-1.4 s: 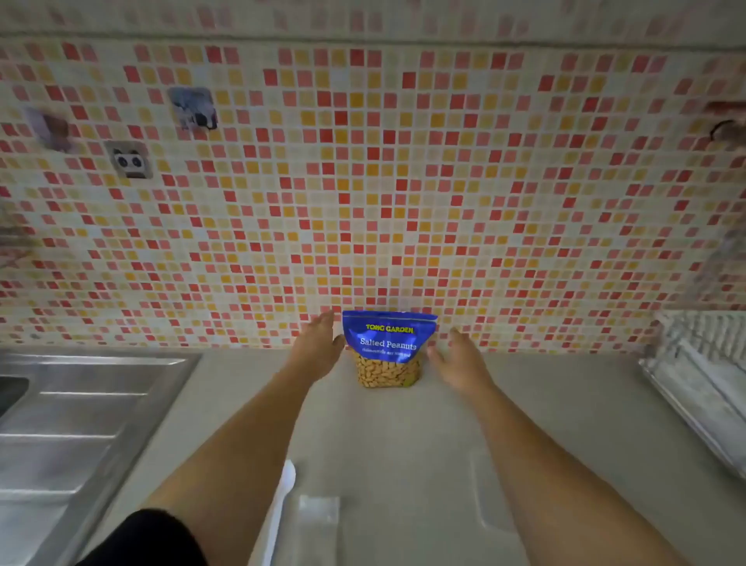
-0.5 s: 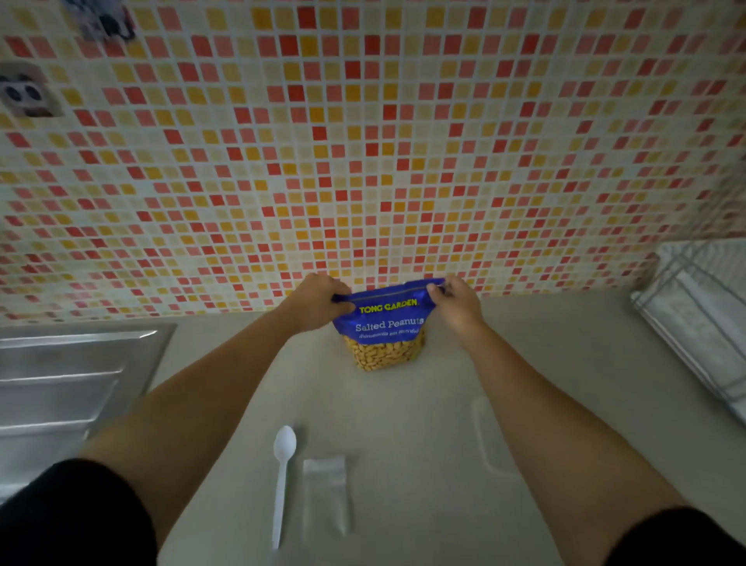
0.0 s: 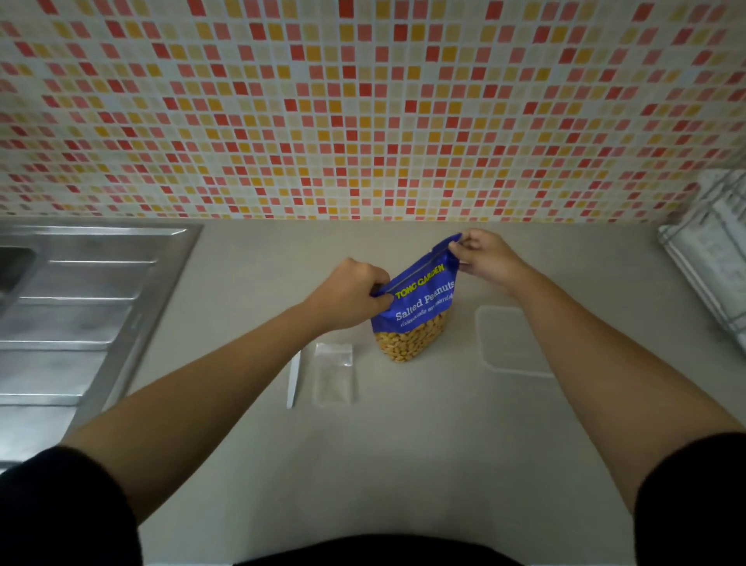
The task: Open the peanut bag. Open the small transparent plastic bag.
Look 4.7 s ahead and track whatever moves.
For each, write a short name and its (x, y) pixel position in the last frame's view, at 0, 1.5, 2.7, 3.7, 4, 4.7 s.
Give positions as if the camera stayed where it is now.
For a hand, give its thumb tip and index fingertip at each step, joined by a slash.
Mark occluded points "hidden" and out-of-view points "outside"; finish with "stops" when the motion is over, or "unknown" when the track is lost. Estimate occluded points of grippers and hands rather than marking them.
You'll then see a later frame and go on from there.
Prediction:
blue salted peanut bag: (414, 306) (424, 318) (416, 310) (401, 294) stops
left hand: (386, 294)/(370, 299) (430, 284)/(427, 289) (398, 242)/(396, 239) (356, 261)/(359, 258) (327, 321)/(330, 312) (318, 382)/(310, 367)
right hand: (448, 247)/(454, 250) (442, 263)/(443, 277) (439, 288)/(449, 299) (435, 276)/(435, 269) (435, 324)/(440, 307) (420, 403)/(435, 365)

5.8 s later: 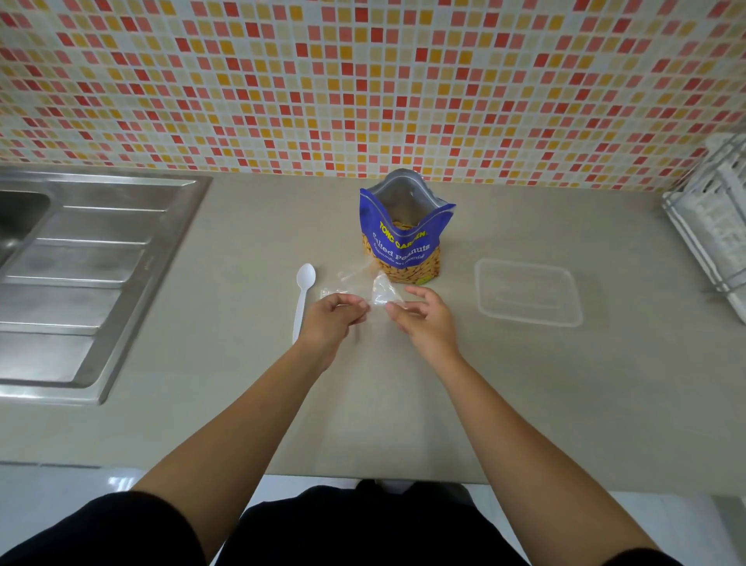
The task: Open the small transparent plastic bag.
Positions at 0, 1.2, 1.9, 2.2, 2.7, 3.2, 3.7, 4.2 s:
small clear zip bag: (373, 288) (399, 307) (401, 300) (410, 296) (404, 302) (402, 294) (394, 287) (386, 288)
left hand: (366, 304)/(361, 303) (374, 296)/(386, 294) (371, 294)/(376, 296) (375, 288)/(380, 289) (383, 296)/(384, 294) (378, 291)/(383, 288) (370, 281)/(374, 274) (360, 282)/(379, 274)
right hand: (386, 304)/(403, 289) (409, 305)/(425, 277) (426, 295)/(446, 267) (448, 292)/(462, 274) (384, 333)/(401, 270) (381, 313)/(396, 279) (375, 303)/(389, 270) (367, 305)/(381, 264)

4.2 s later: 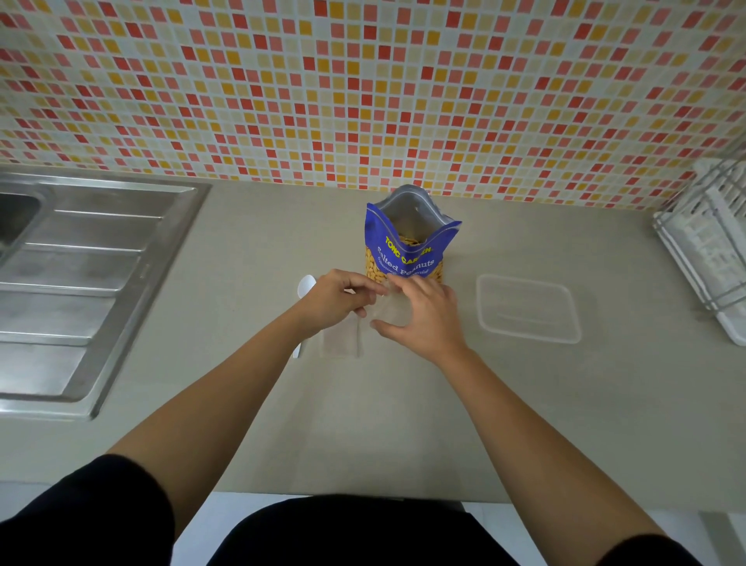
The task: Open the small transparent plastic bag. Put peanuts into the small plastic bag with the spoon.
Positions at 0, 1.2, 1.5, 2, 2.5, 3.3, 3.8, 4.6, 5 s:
white plastic spoon: (303, 296) (303, 296) (303, 296) (303, 296) (303, 296) (303, 296) (313, 273) (436, 173) (440, 154)
small clear zip bag: (392, 303) (398, 311) (396, 309) (386, 311) (391, 304) (385, 300) (428, 279) (469, 232) (470, 225)
left hand: (365, 296)/(384, 289) (367, 318)/(380, 307) (359, 315)/(381, 303) (362, 307)/(357, 291) (377, 304)/(377, 297) (343, 281)/(341, 285) (298, 282)/(303, 287) (416, 200)/(399, 203) (400, 185)/(402, 198)
right hand: (372, 321)/(386, 279) (411, 306)/(432, 278) (418, 304)/(423, 295) (397, 326)/(401, 286) (370, 327)/(385, 285) (374, 314)/(388, 285) (407, 288)/(423, 261) (443, 227)/(464, 210) (444, 224)/(465, 206)

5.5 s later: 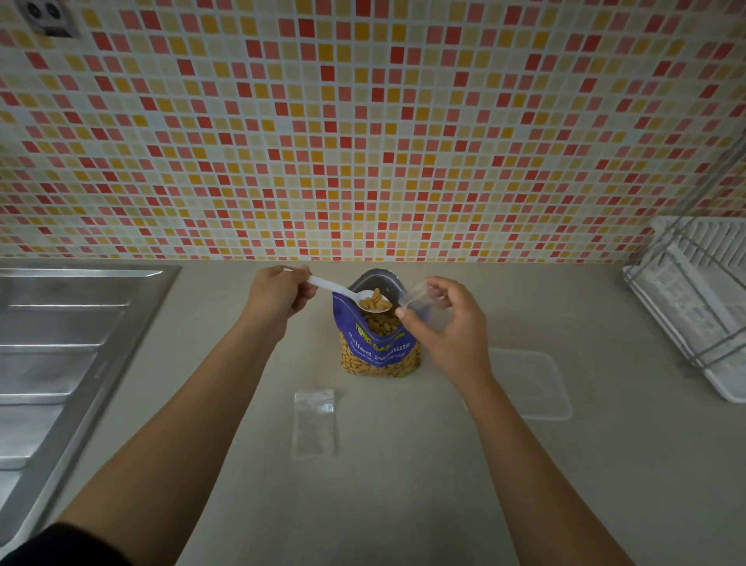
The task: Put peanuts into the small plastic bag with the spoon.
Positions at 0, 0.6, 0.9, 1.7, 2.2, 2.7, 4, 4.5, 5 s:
white plastic spoon: (336, 288) (330, 260) (362, 247) (376, 312) (361, 299) (334, 290) (373, 208) (362, 311) (360, 308)
small clear zip bag: (423, 306) (406, 305) (408, 302) (429, 304) (441, 310) (433, 308) (414, 293) (434, 290) (400, 280)
left hand: (304, 268)/(310, 273) (301, 236)/(305, 240) (353, 210)/(357, 223) (370, 280)/(364, 285) (341, 267)/(342, 277) (303, 260)/(295, 265) (352, 153)/(352, 165) (359, 267)/(352, 268) (390, 301)/(391, 299)
right hand: (399, 311)/(423, 283) (382, 310)/(407, 281) (380, 302)/(406, 275) (407, 295)/(430, 279) (420, 299)/(442, 281) (406, 303)/(433, 281) (391, 288)/(418, 269) (425, 253)/(450, 250) (413, 251)/(421, 248)

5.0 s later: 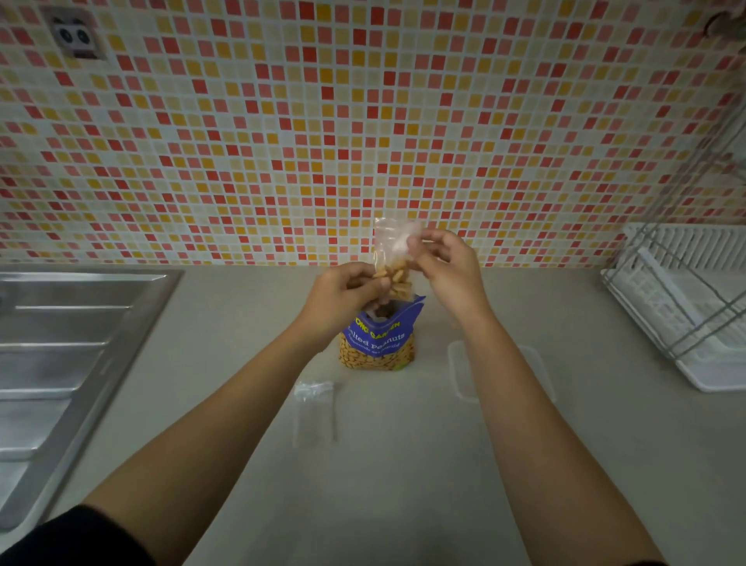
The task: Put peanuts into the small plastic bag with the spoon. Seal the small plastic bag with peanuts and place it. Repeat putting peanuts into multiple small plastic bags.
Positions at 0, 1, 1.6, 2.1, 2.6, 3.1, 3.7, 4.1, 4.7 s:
white plastic spoon: (357, 300) (354, 297) (354, 297) (354, 297) (354, 297) (354, 297) (354, 297) (354, 297) (374, 292)
small clear zip bag: (395, 259) (358, 409) stops
small clear zip bag: (314, 413) (314, 413) (316, 410) (316, 395) (350, 393) (359, 391) (360, 396) (367, 395) (405, 345)
left hand: (385, 289)/(387, 287) (348, 411)/(336, 409) (304, 412)/(304, 403) (315, 376)/(313, 378) (317, 374)/(327, 382) (331, 383)/(328, 370) (342, 391)/(348, 390) (346, 384)/(352, 385) (367, 275)/(358, 278)
right hand: (406, 244)/(413, 241) (369, 384)/(375, 386) (383, 431)/(392, 401) (395, 405)/(398, 394) (371, 398)/(385, 376) (382, 387)/(409, 362) (340, 416)/(356, 367) (345, 411)/(361, 373) (381, 350)/(404, 322)

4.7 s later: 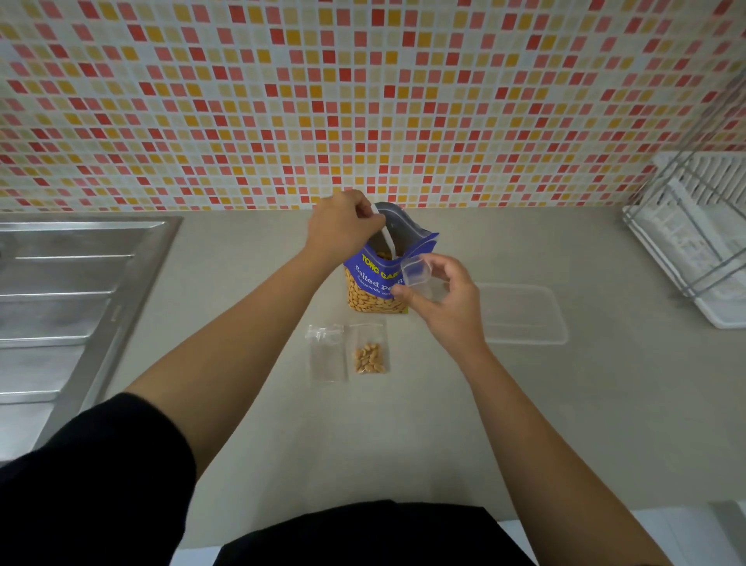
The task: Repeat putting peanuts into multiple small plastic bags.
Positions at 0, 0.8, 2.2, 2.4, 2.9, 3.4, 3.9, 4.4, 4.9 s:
white plastic spoon: (384, 230) (384, 248) (337, 194) (350, 188) (393, 160) (368, 224) (385, 235) (361, 228) (334, 210)
small clear zip bag: (421, 278) (425, 256) (416, 233) (411, 230) (410, 220) (440, 224) (443, 233) (457, 228) (426, 229)
left hand: (376, 210)/(367, 214) (376, 215)/(376, 219) (297, 173)/(305, 173) (309, 158)/(320, 160) (383, 108)/(390, 118) (368, 196)/(364, 197) (365, 208)/(375, 214) (330, 201)/(334, 207) (298, 188)/(302, 190)
right hand: (393, 288)/(417, 259) (402, 263)/(423, 235) (389, 239)/(420, 213) (381, 235)/(413, 214) (383, 217)/(411, 203) (415, 213)/(439, 205) (419, 225)/(440, 212) (431, 215)/(455, 200) (392, 231)/(422, 206)

